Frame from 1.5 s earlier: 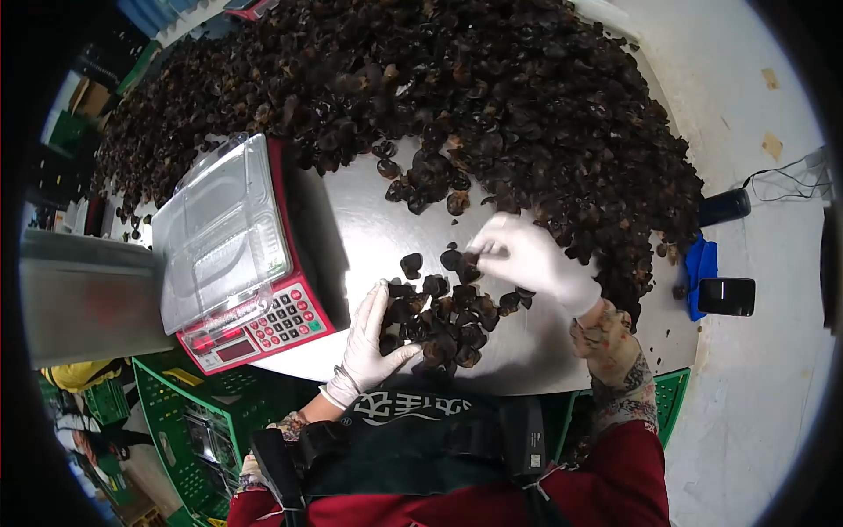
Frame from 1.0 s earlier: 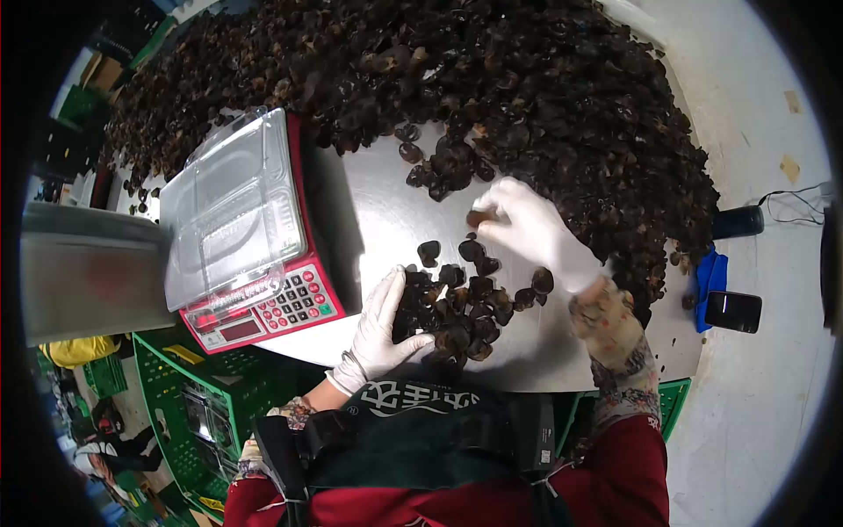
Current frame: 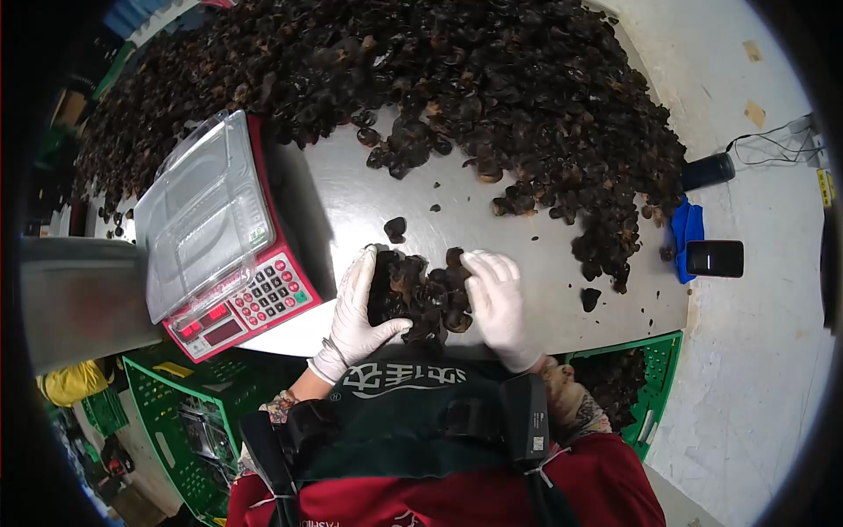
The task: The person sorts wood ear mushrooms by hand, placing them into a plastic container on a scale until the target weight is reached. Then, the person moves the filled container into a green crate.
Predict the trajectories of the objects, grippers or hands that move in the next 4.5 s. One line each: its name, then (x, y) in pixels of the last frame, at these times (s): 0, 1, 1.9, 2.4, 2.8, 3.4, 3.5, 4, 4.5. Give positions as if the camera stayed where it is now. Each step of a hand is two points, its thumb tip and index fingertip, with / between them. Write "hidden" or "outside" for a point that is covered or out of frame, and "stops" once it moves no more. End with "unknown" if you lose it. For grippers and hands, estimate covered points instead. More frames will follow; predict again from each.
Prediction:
handful of wood ear mushrooms: (419, 295) (381, 286) (368, 202) (185, 228) (196, 231) stops
small bunch of mushroom scraps: hidden hidden (362, 360) (362, 360) (362, 360) (443, 307) (441, 314) (440, 326) (411, 310)
left hand: (413, 330)/(369, 252) (393, 328)/(357, 268) (354, 233)/(325, 174) (180, 261)/(149, 204) (324, 340)/(319, 304) (416, 344)/(429, 307) (431, 349)/(452, 309) (435, 359)/(465, 323) (399, 278)/(430, 288)
right hand: (470, 281)/(469, 256) (371, 328)/(367, 285) (355, 235)/(337, 168) (191, 260)/(174, 188) (365, 196)/(346, 171) (475, 283)/(456, 259) (472, 299)/(451, 285) (508, 284)/(505, 263) (439, 325)/(439, 296)

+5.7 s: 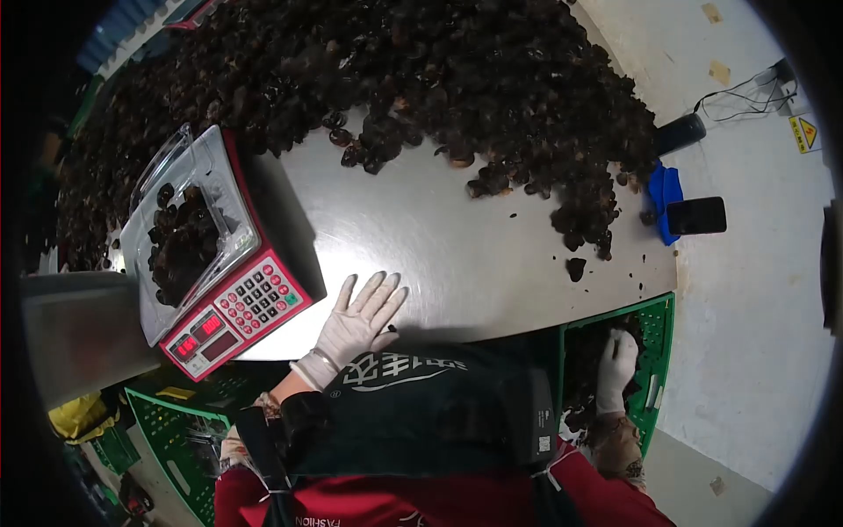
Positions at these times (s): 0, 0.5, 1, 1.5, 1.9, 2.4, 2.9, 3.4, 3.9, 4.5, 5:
handful of wood ear mushrooms: hidden hidden hidden hidden hidden (367, 251) (388, 264) (388, 264) (362, 252) (354, 243) (397, 236)
left hand: (396, 335)/(404, 288) (549, 344)/(566, 334) (435, 339)/(455, 323) (384, 150)/(381, 121) (402, 282)/(406, 269) (374, 288)/(346, 247) (374, 286)/(340, 244) (373, 288)/(333, 242) stops
right hand: (612, 339)/(614, 334) (575, 319)/(575, 313) (442, 152)/(442, 146) (556, 351)/(560, 350) (546, 180)/(546, 162) (384, 296)/(376, 256) (482, 125)/(498, 104) (421, 166)/(421, 144) (379, 256)/(380, 236) (382, 281)/(372, 247) (392, 235)/(386, 209)

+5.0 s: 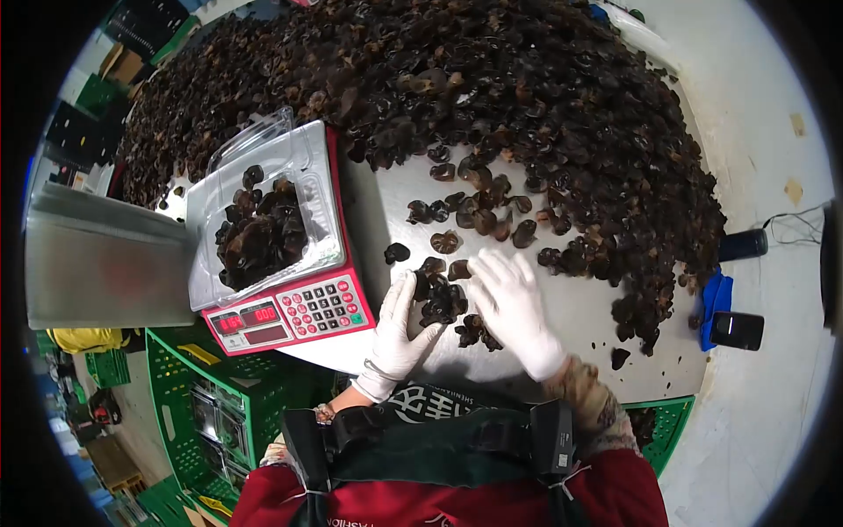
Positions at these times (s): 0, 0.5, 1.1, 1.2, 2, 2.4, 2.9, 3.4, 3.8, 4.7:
left hand: (436, 329)/(410, 276) (435, 330)/(413, 277) (459, 282)/(456, 265) (456, 295)/(454, 286) (440, 322)/(438, 306) (440, 323)/(436, 314) (443, 326)/(440, 313) (448, 336)/(442, 326) (448, 338)/(447, 327) (450, 338)/(450, 330)
right hand: (472, 289)/(473, 262) (483, 208)/(466, 198) (607, 310)/(596, 287) (544, 235)/(532, 207) (591, 333)/(584, 347) (578, 319)/(573, 311) (483, 239)/(495, 219) (487, 211)/(484, 195) (459, 211)/(457, 201) (403, 261)/(397, 247)

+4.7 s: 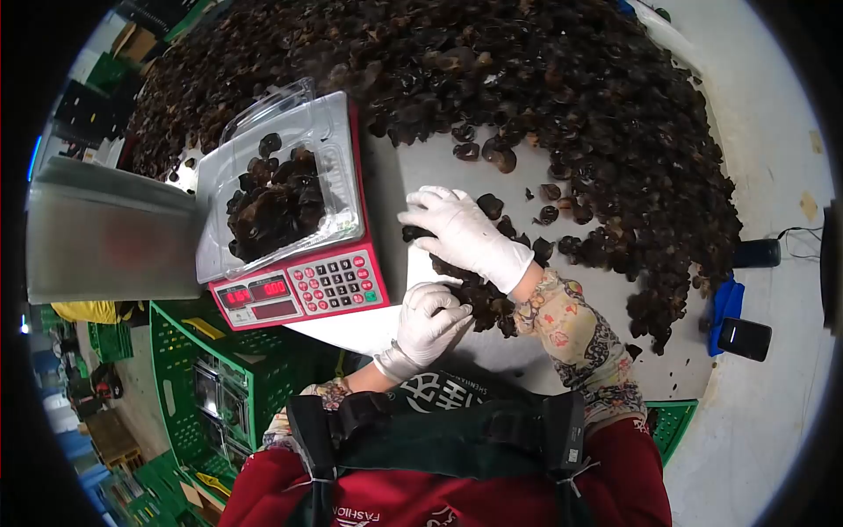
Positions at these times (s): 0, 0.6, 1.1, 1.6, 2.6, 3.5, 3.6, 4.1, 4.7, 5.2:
brown wood ear mushroom piece: hidden hidden (466, 310) (356, 254) hidden hidden hidden hidden hidden hidden
brown wood ear mushroom piece: hidden hidden (486, 237) (489, 255) hidden hidden hidden hidden hidden hidden
left hand: (466, 322)/(467, 313) (468, 326)/(468, 319) (451, 321)/(451, 310) (348, 281)/(333, 264) (235, 220)/(219, 187) (213, 242)/(194, 192) (192, 248)/(178, 213) (169, 266)/(163, 246) (192, 241)/(195, 198) (160, 258)/(166, 231)
right hand: (422, 239)/(417, 225) (462, 244)/(460, 234) (498, 231)/(485, 230) (507, 247)/(491, 242) (284, 219)/(273, 189) (379, 158)/(359, 139) (431, 188)/(417, 170) (407, 206)/(395, 167) (212, 279)/(185, 232) (396, 435)/(317, 348)

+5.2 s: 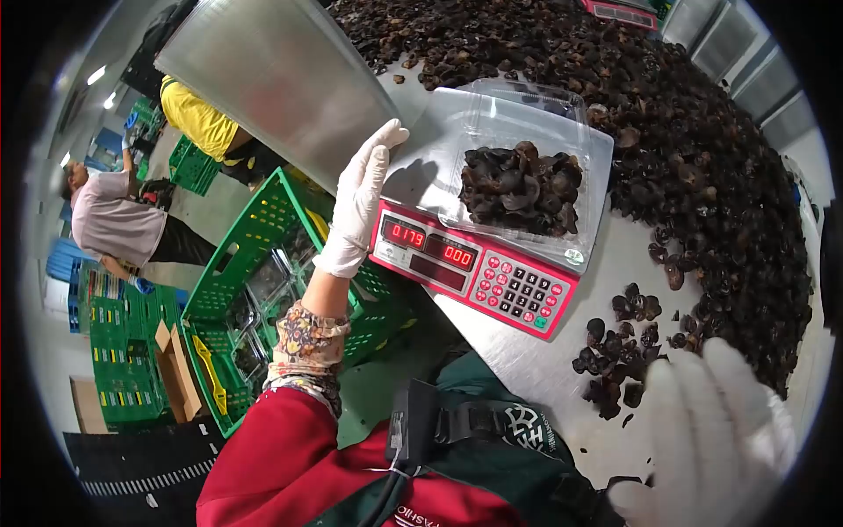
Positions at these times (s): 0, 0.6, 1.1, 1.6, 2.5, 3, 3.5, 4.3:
clear plastic clamshell container: (523, 173) (523, 173) (523, 173) (523, 173) (523, 171) (539, 187) (562, 191) (284, 257)
handful of wood ear mushrooms: (520, 190) (520, 190) (520, 190) (520, 190) (520, 190) (543, 176) (547, 183) (284, 259)
dark wood ear mushroom piece: hidden (627, 305) (628, 290) (538, 160) hidden hidden hidden hidden
left hand: (385, 146)/(397, 126) (383, 158)/(391, 139) (481, 202)/(444, 145) (506, 217)/(505, 155) (444, 114)/(447, 102) (464, 171)/(474, 151) (476, 203)/(486, 176) (261, 271)/(267, 261)
right hand: (645, 460)/(670, 381) (623, 320)/(632, 298) (629, 302)/(631, 295) (560, 180)/(555, 152) (629, 271)/(613, 255) (634, 223)/(597, 224) (611, 242)/(611, 213) (602, 333)/(589, 312)

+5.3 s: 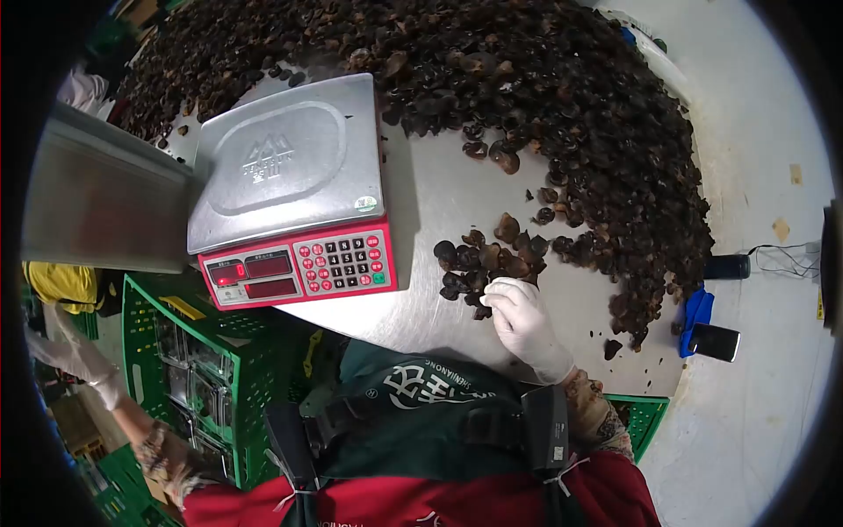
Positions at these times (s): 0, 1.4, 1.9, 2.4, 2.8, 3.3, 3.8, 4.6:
clear plastic clamshell container: hidden (271, 164) (301, 176) stops
handful of wood ear mushrooms: (487, 263) (494, 283) (505, 283) (511, 286) (514, 292) (532, 251) (281, 178) (310, 200)
right hand: (495, 305)/(489, 297) (479, 286)/(482, 247) (512, 292)/(518, 271) (507, 308)/(516, 276) (508, 337)/(524, 268) (535, 263)/(532, 229) (304, 189)/(293, 134) (536, 241)/(529, 233)

